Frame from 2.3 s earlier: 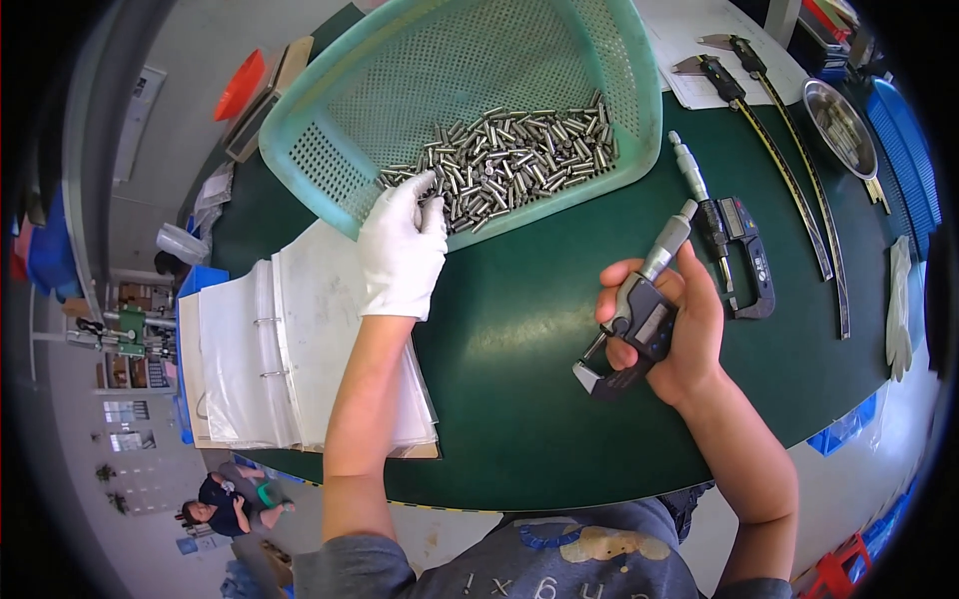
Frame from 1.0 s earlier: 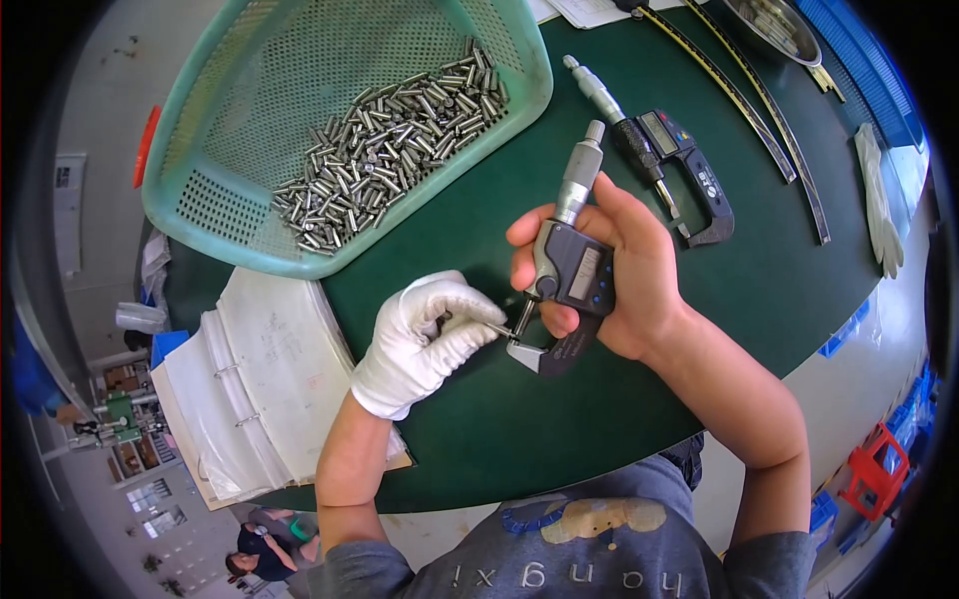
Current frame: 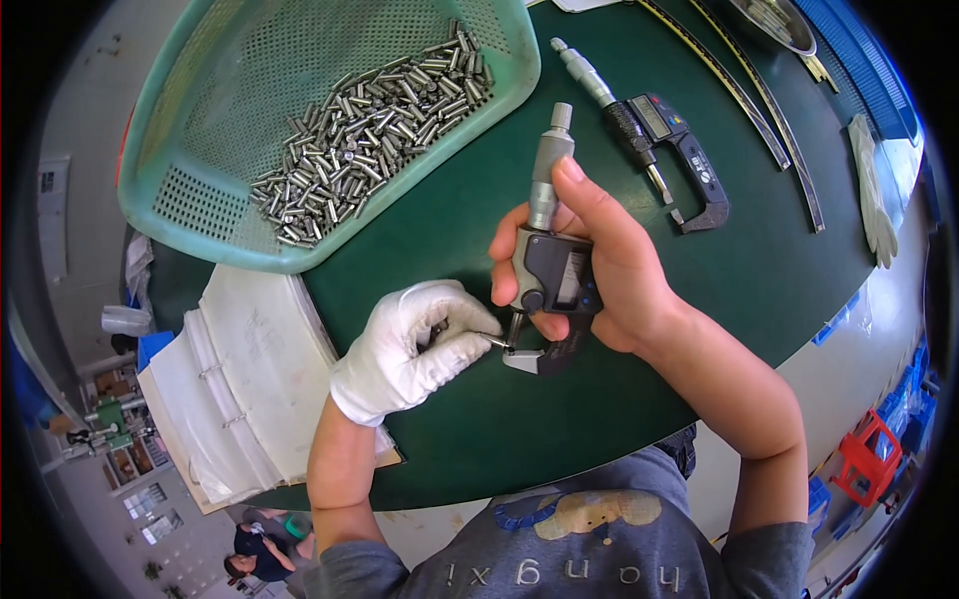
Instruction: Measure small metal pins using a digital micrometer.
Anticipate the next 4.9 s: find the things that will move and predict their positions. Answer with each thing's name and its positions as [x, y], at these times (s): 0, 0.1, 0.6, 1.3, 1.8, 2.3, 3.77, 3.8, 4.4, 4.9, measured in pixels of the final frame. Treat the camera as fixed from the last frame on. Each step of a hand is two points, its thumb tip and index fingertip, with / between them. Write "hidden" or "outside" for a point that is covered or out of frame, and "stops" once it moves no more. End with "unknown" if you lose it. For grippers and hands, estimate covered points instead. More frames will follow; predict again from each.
grey digital micrometer: [550, 267] [560, 263] [562, 256] [556, 260] [553, 264] [566, 244] [553, 255] [553, 255] [566, 252] [556, 257]
handful of small metal pins: [474, 335] [479, 327] [467, 309] [316, 189] [295, 193] [457, 303] [475, 319] [474, 319] [358, 265] [316, 144]
left hand: [490, 347]/[491, 329] [493, 347]/[496, 325] [494, 321]/[499, 319] [333, 189]/[319, 167] [321, 178]/[316, 173] [491, 313]/[488, 297] [481, 336]/[496, 316] [487, 334]/[499, 318] [358, 221]/[371, 215] [280, 111]/[324, 104]
right hand: [578, 151]/[504, 252] [580, 149]/[507, 248] [594, 158]/[506, 237] [587, 158]/[500, 239] [584, 160]/[500, 243] [599, 152]/[511, 219] [579, 144]/[504, 239] [577, 144]/[501, 239] [595, 157]/[510, 232] [589, 156]/[503, 235]

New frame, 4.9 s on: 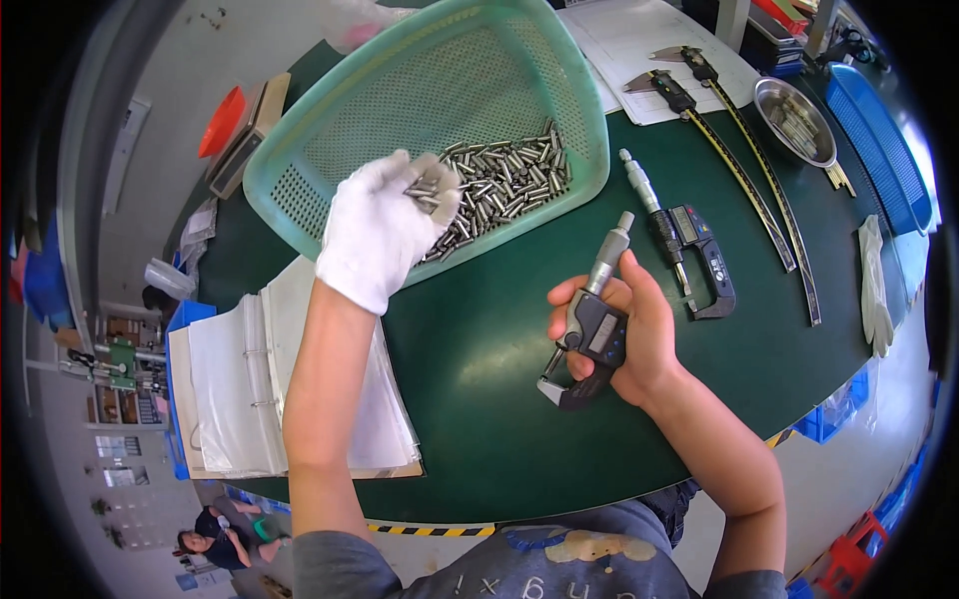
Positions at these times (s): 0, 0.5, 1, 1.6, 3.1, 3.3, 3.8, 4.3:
left hand: [403, 156]/[436, 160] [451, 89]/[493, 121] [459, 159]/[469, 145] [536, 266]/[544, 250] [465, 181]/[466, 168] [407, 201]/[408, 190] [423, 222]/[416, 209] [425, 211]/[421, 200]
right hand: [632, 250]/[558, 300] [624, 249]/[551, 301] [613, 255]/[553, 302] [603, 271]/[552, 297] [591, 277]/[548, 297] [594, 275]/[551, 296] stops

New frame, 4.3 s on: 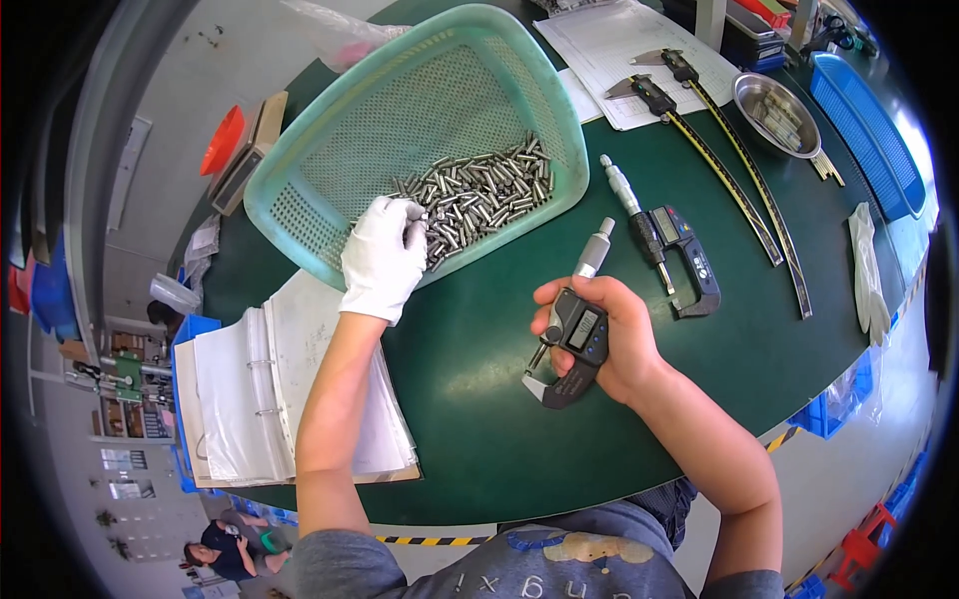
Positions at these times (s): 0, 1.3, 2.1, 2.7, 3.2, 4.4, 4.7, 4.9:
handful of small metal pins: [409, 231] [510, 358] [504, 374] [512, 372] hidden [515, 334] [525, 357] [526, 357]
left hand: [418, 225]/[414, 215] [514, 362]/[511, 353] [522, 387]/[516, 377] [522, 376]/[518, 369] [448, 295]/[458, 288] [507, 325]/[518, 325] [515, 351]/[528, 346] [516, 353]/[530, 346]
right hand: [583, 280]/[544, 299] [620, 253]/[552, 293] [602, 254]/[539, 305] [600, 249]/[535, 313] [611, 254]/[541, 308] [621, 249]/[548, 291] [626, 254]/[554, 283] [627, 252]/[556, 283]

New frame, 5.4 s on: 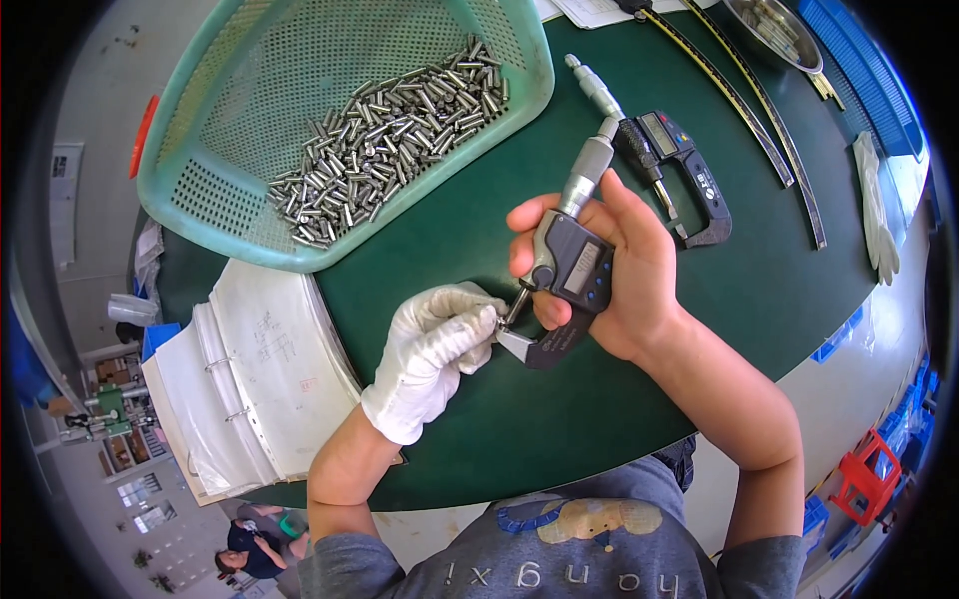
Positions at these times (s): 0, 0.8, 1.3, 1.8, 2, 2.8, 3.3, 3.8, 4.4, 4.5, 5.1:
handful of small metal pins: [496, 319] [496, 327] [494, 322] [351, 262] [309, 243] [400, 278] [478, 306] [474, 311] [479, 318] [480, 315] hidden
left hand: [486, 312]/[492, 311] [490, 310]/[479, 334] [486, 303]/[503, 302] [397, 244]/[424, 248] [333, 218]/[333, 214] [382, 202]/[389, 207] [477, 306]/[485, 298] [484, 315]/[486, 306] [480, 324]/[487, 308] [477, 320]/[489, 306] [406, 256]/[420, 247]

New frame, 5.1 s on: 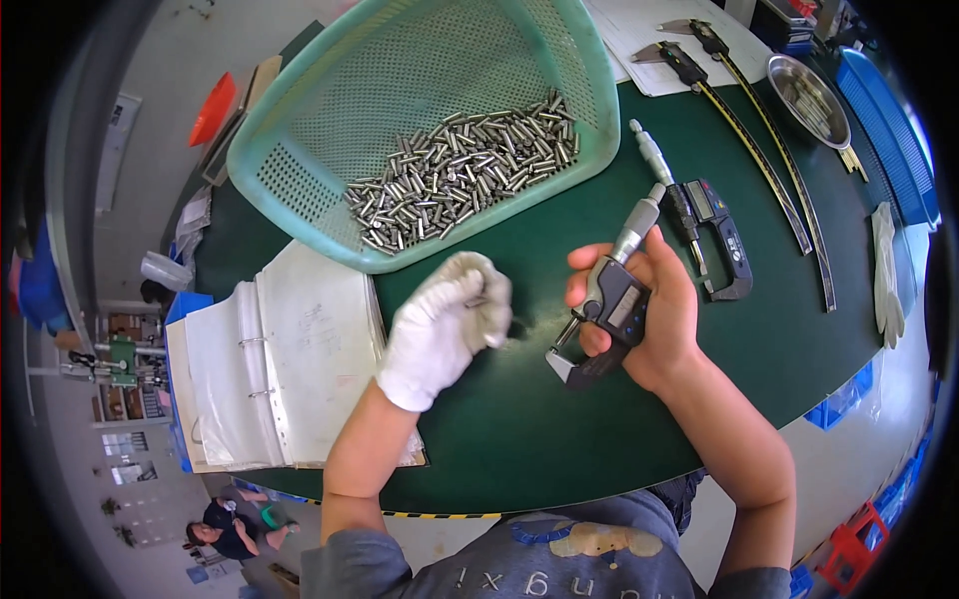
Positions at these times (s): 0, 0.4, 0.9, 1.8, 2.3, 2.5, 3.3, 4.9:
handful of small metal pins: hidden hidden hidden [512, 322] [507, 327] [504, 331] [506, 340] [407, 232]
left hand: [473, 272]/[486, 266] [444, 217]/[447, 203] [453, 194]/[445, 189] [533, 340]/[533, 328] [537, 340]/[540, 331] [538, 339]/[541, 334] [545, 356]/[543, 344] [439, 225]/[434, 220]

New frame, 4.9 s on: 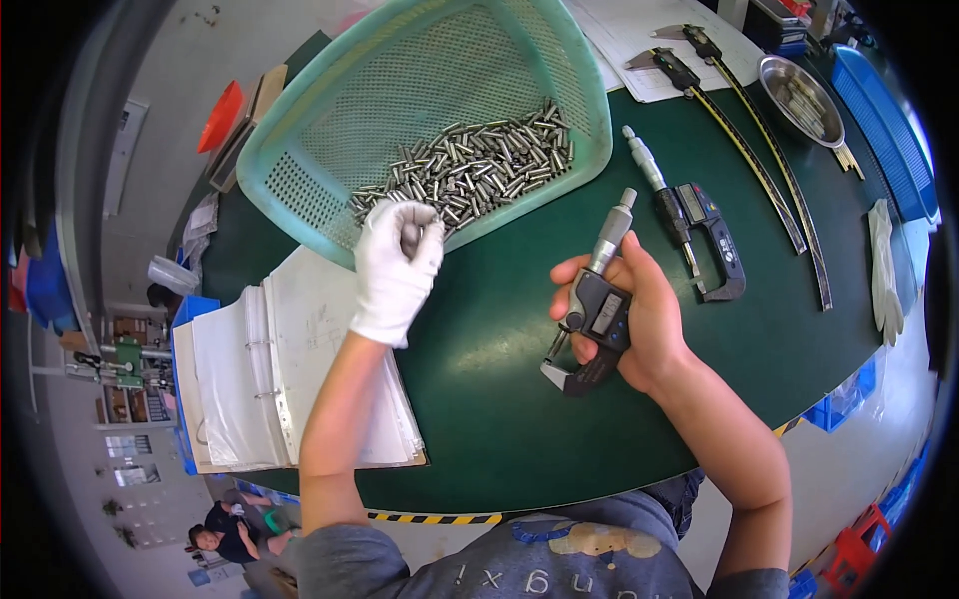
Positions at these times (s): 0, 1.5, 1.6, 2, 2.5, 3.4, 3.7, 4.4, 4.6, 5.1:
handful of small metal pins: [411, 237] [507, 353] [516, 340] [524, 344] [387, 222] [450, 278] [491, 329] [499, 343] [498, 345] [504, 351]
left hand: [441, 230]/[437, 226] [541, 361]/[539, 346] [537, 362]/[540, 342] [549, 354]/[547, 356] [409, 203]/[405, 197] [445, 262]/[453, 252] [526, 342]/[531, 333] [536, 364]/[537, 348] [540, 366]/[538, 353] [541, 371]/[541, 351]

